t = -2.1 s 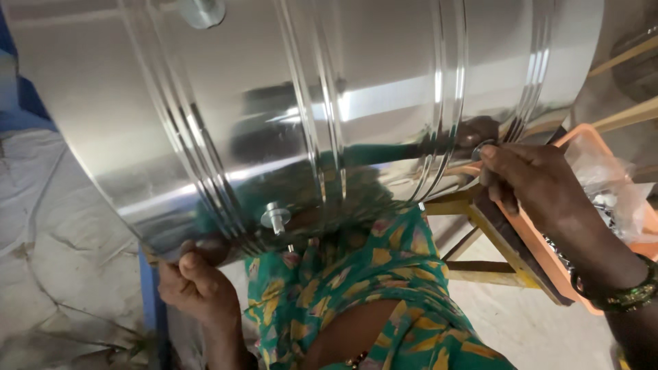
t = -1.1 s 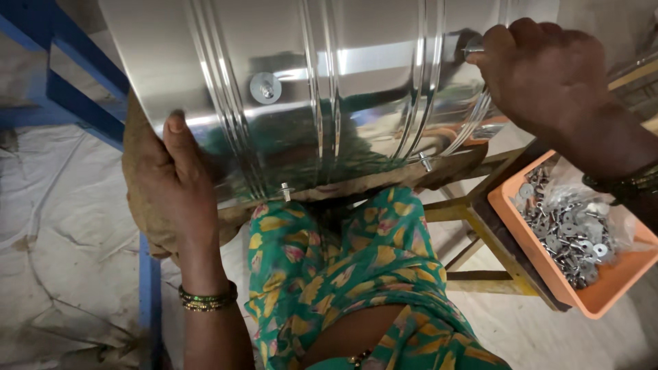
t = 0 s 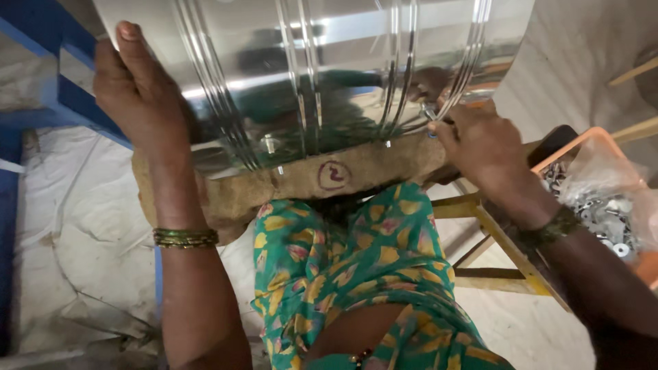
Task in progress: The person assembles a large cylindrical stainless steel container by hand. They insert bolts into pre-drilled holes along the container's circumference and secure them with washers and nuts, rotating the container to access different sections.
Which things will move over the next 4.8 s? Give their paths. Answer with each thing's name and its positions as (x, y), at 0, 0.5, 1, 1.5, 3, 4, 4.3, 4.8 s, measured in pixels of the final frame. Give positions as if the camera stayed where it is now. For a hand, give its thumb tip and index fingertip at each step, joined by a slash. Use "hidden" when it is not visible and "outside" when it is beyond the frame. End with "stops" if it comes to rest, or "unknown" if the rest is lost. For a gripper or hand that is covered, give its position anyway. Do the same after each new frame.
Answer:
ribbed stainless steel drum: (314, 57) (315, 51) (300, 40) (303, 43) (273, 33) (371, 40) (457, 50) (360, 77)
small metal wrench: (434, 115) (431, 82) (432, 49) (426, 40) hidden hidden hidden hidden
left hand: (122, 30)/(143, 66) (119, 43)/(151, 70) outside/(113, 33) outside/(112, 28) (186, 165)/(197, 151) (191, 117)/(201, 128) (311, 102)/(299, 123) (218, 176)/(236, 186)
right hand: (435, 125)/(453, 128) (426, 86)/(445, 101) (418, 60)/(438, 58) (423, 50)/(451, 53) (448, 76)/(442, 73) (524, 136)/(505, 141) (613, 83)/(586, 95) (557, 75)/(527, 96)

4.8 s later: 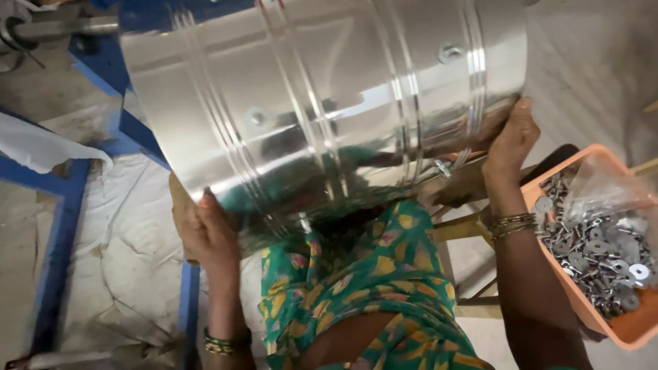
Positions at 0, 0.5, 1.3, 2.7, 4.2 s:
ribbed stainless steel drum: (334, 108) (328, 101) (294, 103) (313, 104) (305, 105)
left hand: (206, 194)/(223, 204) (167, 173)/(175, 166) (164, 178)/(178, 178) (183, 198)/(190, 190) (193, 214)/(209, 224)
right hand: (529, 100)/(505, 119) (522, 118)/(499, 139) (425, 53)/(452, 63) (484, 159)/(461, 170) (446, 83)/(444, 59)

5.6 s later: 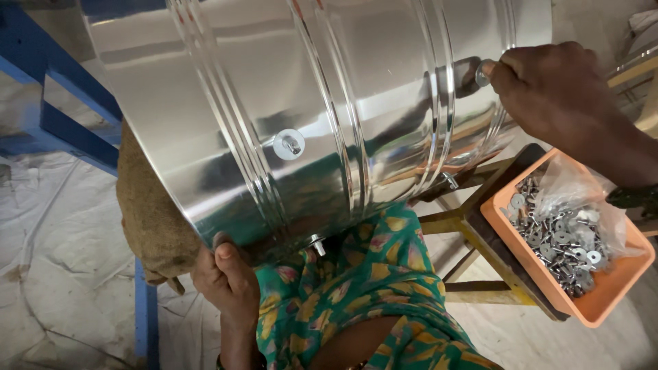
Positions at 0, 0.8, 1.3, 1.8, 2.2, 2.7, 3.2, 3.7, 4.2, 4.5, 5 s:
ribbed stainless steel drum: (324, 108) (312, 88) (309, 108) (367, 100) (361, 113) (357, 107) (340, 111) (351, 122) (349, 124) (341, 121) (346, 111)
small metal wrench: hidden hidden hidden hidden hidden (535, 62) (528, 67) (522, 72) (526, 73) (524, 66) hidden
left hand: (220, 245)/(234, 261) (235, 240)/(237, 242) (160, 242)/(184, 234) (209, 246)/(223, 251) (200, 232)/(205, 229) (225, 217)/(219, 211) (223, 234)/(217, 232) (238, 227)/(233, 226) (237, 224)/(221, 207) (236, 217)/(216, 196) (215, 226)/(231, 231)
right hand: (489, 71)/(518, 93) (467, 132)/(464, 125) (475, 222)/(469, 217) (533, 160)/(524, 158) (559, 111)/(550, 111) (530, 77)/(538, 50) (513, 73)/(541, 86) (539, 53)/(543, 76) (531, 85)/(533, 59) (522, 74)/(539, 63) (551, 118)/(546, 110)

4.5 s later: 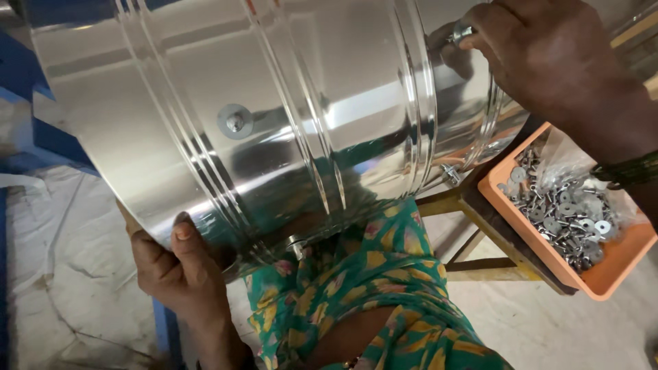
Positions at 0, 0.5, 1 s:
ribbed stainless steel drum: (283, 111) (298, 100) (291, 108)
left hand: (175, 218)/(158, 199) (168, 228)/(190, 232) (179, 236)/(201, 245)
right hand: (466, 42)/(481, 28) (506, 87)/(502, 79) (442, 144)/(461, 149)

